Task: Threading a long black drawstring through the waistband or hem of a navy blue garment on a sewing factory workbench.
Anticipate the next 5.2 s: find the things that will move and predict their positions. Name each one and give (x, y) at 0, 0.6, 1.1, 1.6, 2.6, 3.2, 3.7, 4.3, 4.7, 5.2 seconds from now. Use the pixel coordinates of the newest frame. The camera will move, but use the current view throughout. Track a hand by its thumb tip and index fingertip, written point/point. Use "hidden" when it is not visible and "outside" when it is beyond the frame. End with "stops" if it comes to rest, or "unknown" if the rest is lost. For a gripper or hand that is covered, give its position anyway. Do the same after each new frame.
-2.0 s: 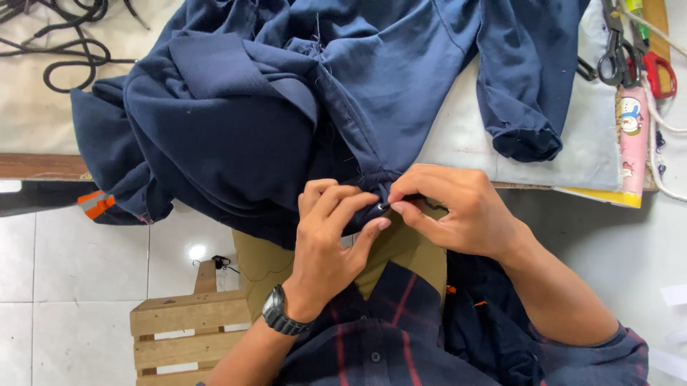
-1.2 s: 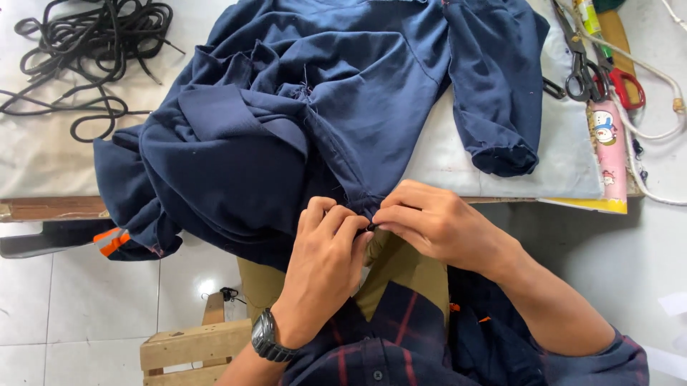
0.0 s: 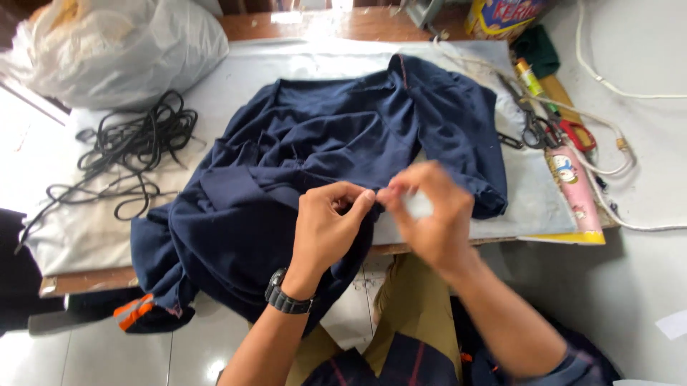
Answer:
left hand: (373, 196)/(374, 198) (360, 222)/(369, 208) (349, 231)/(344, 224) (357, 223)/(349, 217) (355, 261)/(355, 255) (358, 265)/(360, 264) (358, 268)/(359, 269) (357, 270)/(359, 273) (355, 274)/(357, 275) (359, 268)/(357, 264)
right hand: (377, 190)/(387, 184) (371, 215)/(369, 206) (361, 220)/(360, 205) (366, 219)/(357, 214) (368, 246)/(368, 250) (379, 250)/(374, 262) (374, 253)/(372, 264) (364, 270)/(367, 274) (362, 268)/(365, 274) (369, 258)/(369, 260)

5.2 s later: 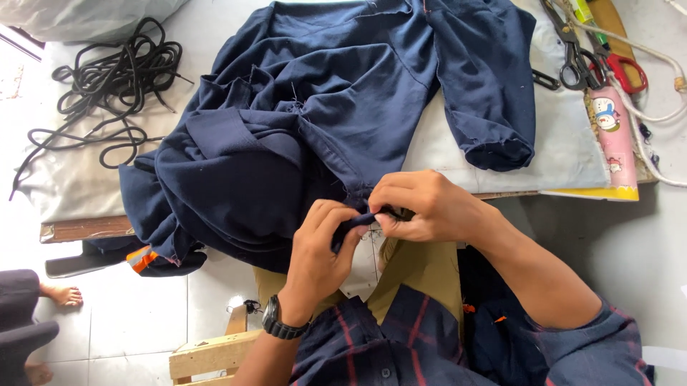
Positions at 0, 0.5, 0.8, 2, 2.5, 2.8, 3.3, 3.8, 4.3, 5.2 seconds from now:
left hand: (363, 224)/(361, 220) (358, 223)/(356, 219) (358, 220)/(359, 220) (356, 230)/(346, 218) (345, 208)/(342, 205) (352, 218)/(345, 217) (354, 220)/(350, 212) (353, 219)/(353, 216) (344, 213)/(345, 214) (353, 220)/(347, 219)
right hand: (375, 213)/(374, 215) (371, 217)/(370, 221) (364, 219)/(359, 222) (371, 209)/(368, 213) (373, 202)/(368, 206) (374, 201)/(370, 206) (369, 207)/(369, 207) (361, 215)/(363, 216) (360, 212)/(361, 213) (356, 212)/(358, 216)

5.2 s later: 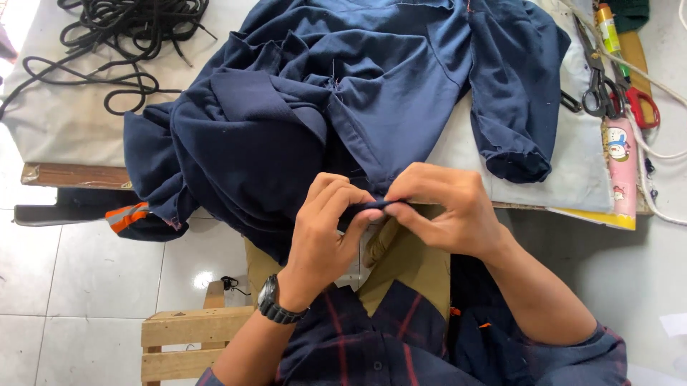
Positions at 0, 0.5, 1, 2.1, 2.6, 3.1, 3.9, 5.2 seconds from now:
navy blue garment: (333, 96) (345, 109) (351, 100) (369, 75) (361, 83) (353, 89) stops
black drawstring: hidden (483, 189) (495, 193) hidden (404, 204) (383, 214) (379, 204) (382, 204)
left hand: (377, 208)/(370, 206) (314, 242)/(298, 216) (276, 132)/(275, 142) (404, 158)/(408, 139) (370, 177)/(372, 175) (374, 186)/(370, 186) (359, 185)/(359, 182) (353, 175)/(359, 173)
right hand: (386, 199)/(386, 203) (515, 118)/(505, 118) (510, 139)/(505, 137) (409, 159)/(409, 156) (370, 180)/(376, 179) (372, 170)/(375, 166) (369, 160)/(369, 175) (370, 157)/(364, 169)

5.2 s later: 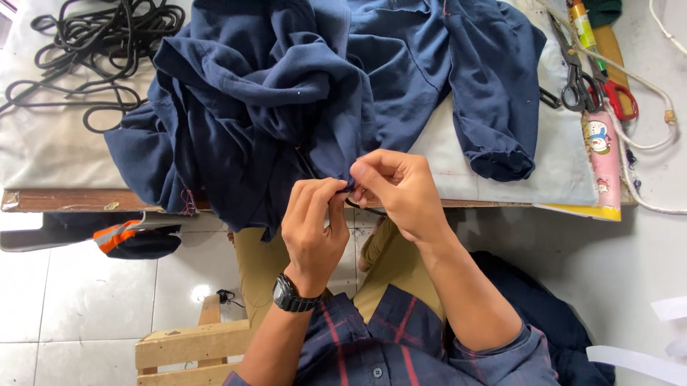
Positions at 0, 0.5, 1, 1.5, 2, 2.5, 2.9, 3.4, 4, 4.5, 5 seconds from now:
black drawstring: (370, 211) (353, 207) hidden hidden hidden hidden hidden hidden (412, 200) (419, 196) (328, 206)
left hand: (339, 184)/(346, 182) (339, 189)/(348, 182) (344, 192)/(345, 192) (340, 197)/(340, 186) (345, 192)/(341, 197) (339, 187)/(347, 169) (371, 190)/(374, 181) (374, 197)/(375, 192) (355, 185)/(356, 189) (346, 183)/(343, 190) (321, 175)/(315, 186)
right hand: (356, 164)/(351, 176) (346, 188)/(351, 198) (340, 180)/(346, 195) (350, 189)/(352, 210) (334, 188)/(343, 198) (368, 189)/(365, 200) (393, 184)/(382, 191) (379, 196)/(381, 192) (378, 192)/(378, 194) (381, 189)/(381, 189) (396, 183)/(396, 180)

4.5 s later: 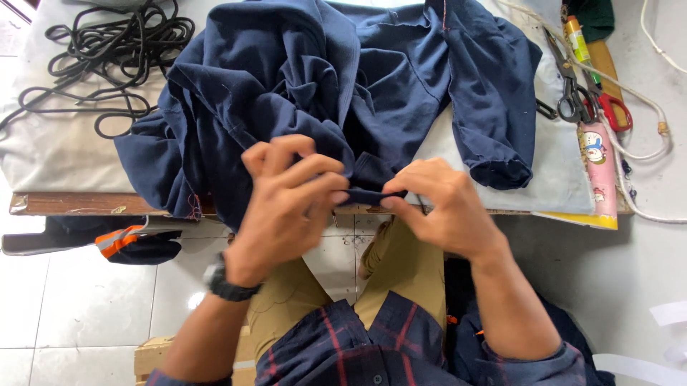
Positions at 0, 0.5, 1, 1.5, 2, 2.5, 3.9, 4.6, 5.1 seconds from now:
black drawstring: (421, 203) (332, 212) (359, 209) (388, 207) (420, 204) hidden hidden hidden hidden
left hand: (351, 189)/(347, 197) (327, 181)/(320, 193) (362, 195)/(355, 190) (358, 196)/(357, 200) (350, 198)/(348, 204) (356, 199)/(357, 203) (353, 205)/(353, 208) (350, 203)/(347, 208) (363, 214)/(346, 199)
right hand: (384, 196)/(384, 196) (398, 190)/(398, 187) (367, 201)/(368, 190) (367, 194)/(362, 204) (373, 194)/(371, 198) (378, 191)/(375, 185) (359, 204)/(359, 207) (367, 203)/(361, 204) (360, 209)/(355, 215)

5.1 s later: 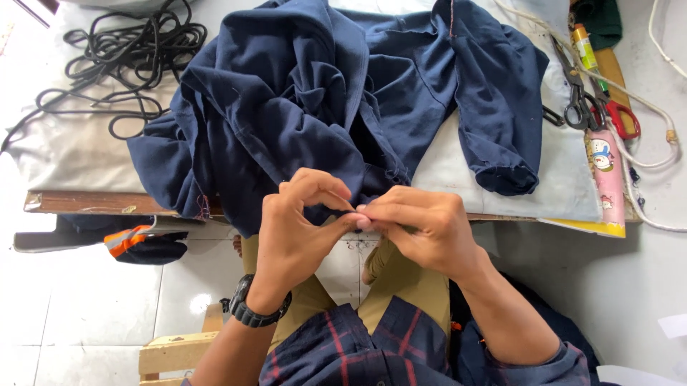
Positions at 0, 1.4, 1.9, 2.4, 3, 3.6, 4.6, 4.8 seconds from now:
left hand: (367, 217)/(350, 203) (387, 217)/(384, 213) (376, 209)/(373, 215) (351, 200)/(346, 205) (366, 206)/(361, 206) (352, 201)/(346, 206) (364, 206)/(365, 210) (351, 205)/(352, 211)
right hand: (364, 213)/(359, 218) (396, 217)/(396, 211) (387, 216)/(387, 211) (404, 203)/(409, 201) (376, 204)/(373, 205) (383, 203)/(389, 202) (377, 205)/(375, 210) (386, 203)/(383, 204)

